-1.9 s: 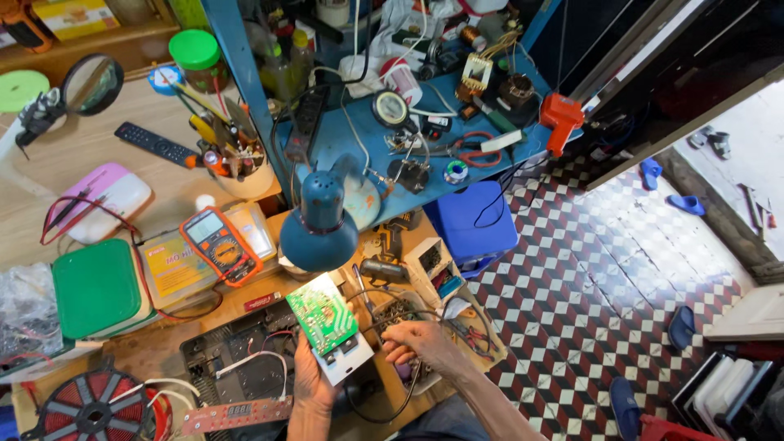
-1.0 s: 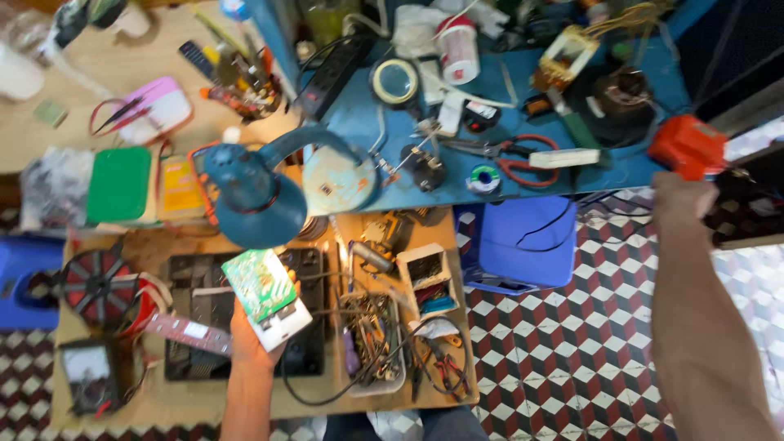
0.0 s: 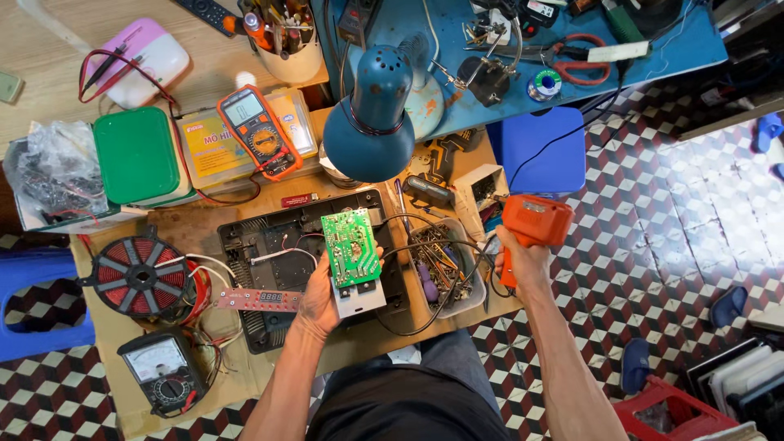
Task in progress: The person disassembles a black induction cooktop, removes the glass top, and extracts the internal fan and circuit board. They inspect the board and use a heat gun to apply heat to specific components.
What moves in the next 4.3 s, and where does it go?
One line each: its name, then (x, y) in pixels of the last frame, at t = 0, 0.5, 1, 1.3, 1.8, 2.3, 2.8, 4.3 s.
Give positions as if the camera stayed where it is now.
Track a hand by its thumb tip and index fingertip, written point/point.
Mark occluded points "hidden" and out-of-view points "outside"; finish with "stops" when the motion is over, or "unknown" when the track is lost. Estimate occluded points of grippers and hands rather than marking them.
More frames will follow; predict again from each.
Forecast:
green circuit board with heatsink: (353, 260) (343, 257) (342, 248) (344, 246) (336, 245) (339, 247) (338, 247) (345, 247)
orange soldering gun: (533, 224) (522, 211) (528, 209) (528, 212) (530, 213) (525, 213) (528, 216) (544, 242)
left hand: (328, 242)/(365, 236) (319, 238)/(358, 235) (321, 232)/(354, 225) (323, 230)/(355, 223) (315, 231)/(347, 221) (317, 231)/(349, 222) (316, 233)/(348, 225) (324, 231)/(355, 223)
right hand: (502, 230)/(506, 233) (492, 219)/(496, 225) (494, 224)/(498, 229) (492, 227)/(497, 235) (496, 225)/(500, 230) (491, 224)/(494, 232) (492, 226)/(495, 233) (507, 243)/(505, 252)

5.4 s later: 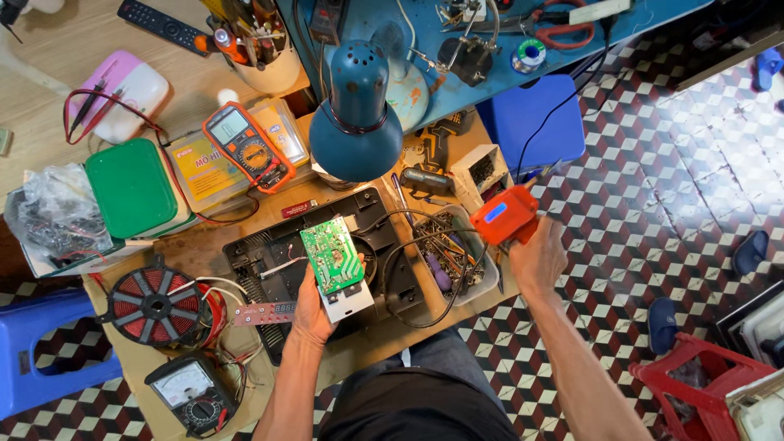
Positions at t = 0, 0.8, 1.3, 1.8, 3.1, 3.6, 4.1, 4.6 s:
green circuit board with heatsink: (336, 266) (352, 260) (361, 251) hidden (343, 277) (332, 284) (336, 278) (341, 271)
orange soldering gun: (506, 216) (459, 246) (462, 261) stops
small round flux tin: hidden hidden hidden outside (446, 220) (445, 174) (420, 156) (411, 157)
left hand: (312, 256)/(346, 246) (330, 248)/(360, 240) (340, 234)/(362, 222) (341, 175)/(361, 165) (310, 270)/(343, 255) (301, 276)/(329, 263) (305, 270)/(331, 258) (311, 263)/(338, 252)
right hand: (515, 235)/(538, 217) (484, 260)/(481, 232) (509, 69)/(522, 50) outside (445, 235)/(457, 196) (438, 190)/(455, 153) (408, 168)/(421, 136) (399, 174)/(407, 131)

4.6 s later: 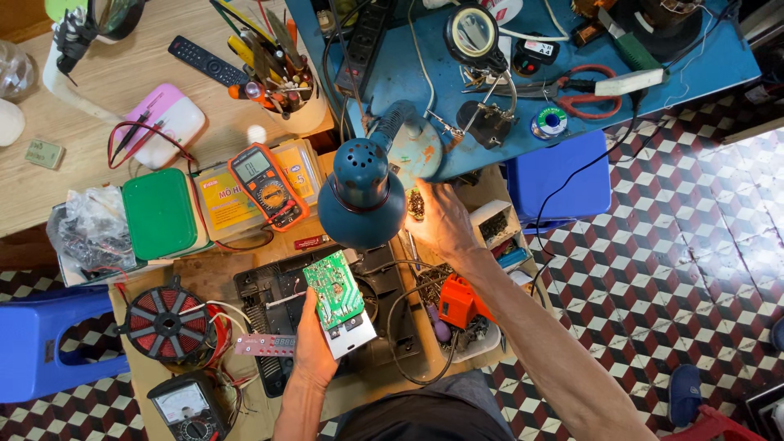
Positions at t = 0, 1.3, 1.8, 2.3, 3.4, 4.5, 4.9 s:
green circuit board with heatsink: (338, 301) (356, 311) (363, 312) (363, 302) (357, 296) stops
orange soldering gun: (462, 301) (460, 303) (545, 295) (519, 203) (520, 211) stops
small round flux tin: (416, 203) (462, 164) stops
left hand: (310, 291)/(338, 282) (325, 297)/(366, 288) (332, 295)/(371, 285) (330, 285)/(369, 276) (325, 280)/(362, 269) (321, 279)/(358, 267) (323, 276)/(359, 263)
right hand: (404, 215)/(416, 176) (488, 320)/(484, 287) (504, 299)/(505, 296) (482, 212)/(484, 226) (482, 220)/(484, 221) stops

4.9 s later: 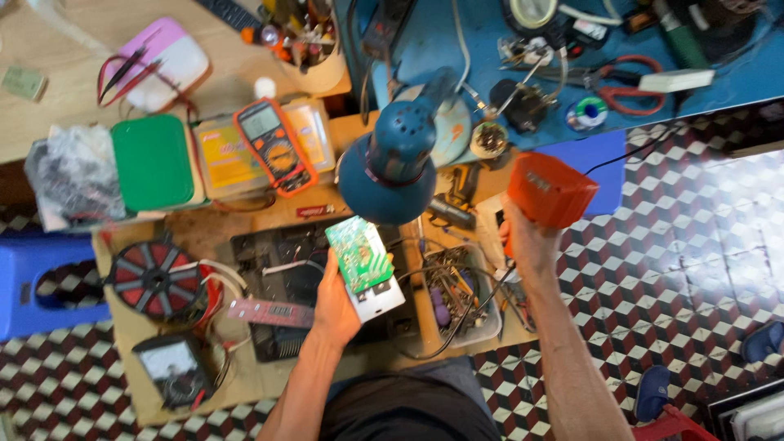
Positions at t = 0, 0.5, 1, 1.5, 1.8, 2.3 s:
orange soldering gun: (548, 192) (547, 266) (462, 302) stops
right hand: (511, 197)/(513, 200) (494, 271)/(500, 257) (430, 322)/(434, 330) (428, 330)/(424, 325) (429, 330)/(424, 322) (427, 321)/(428, 322)

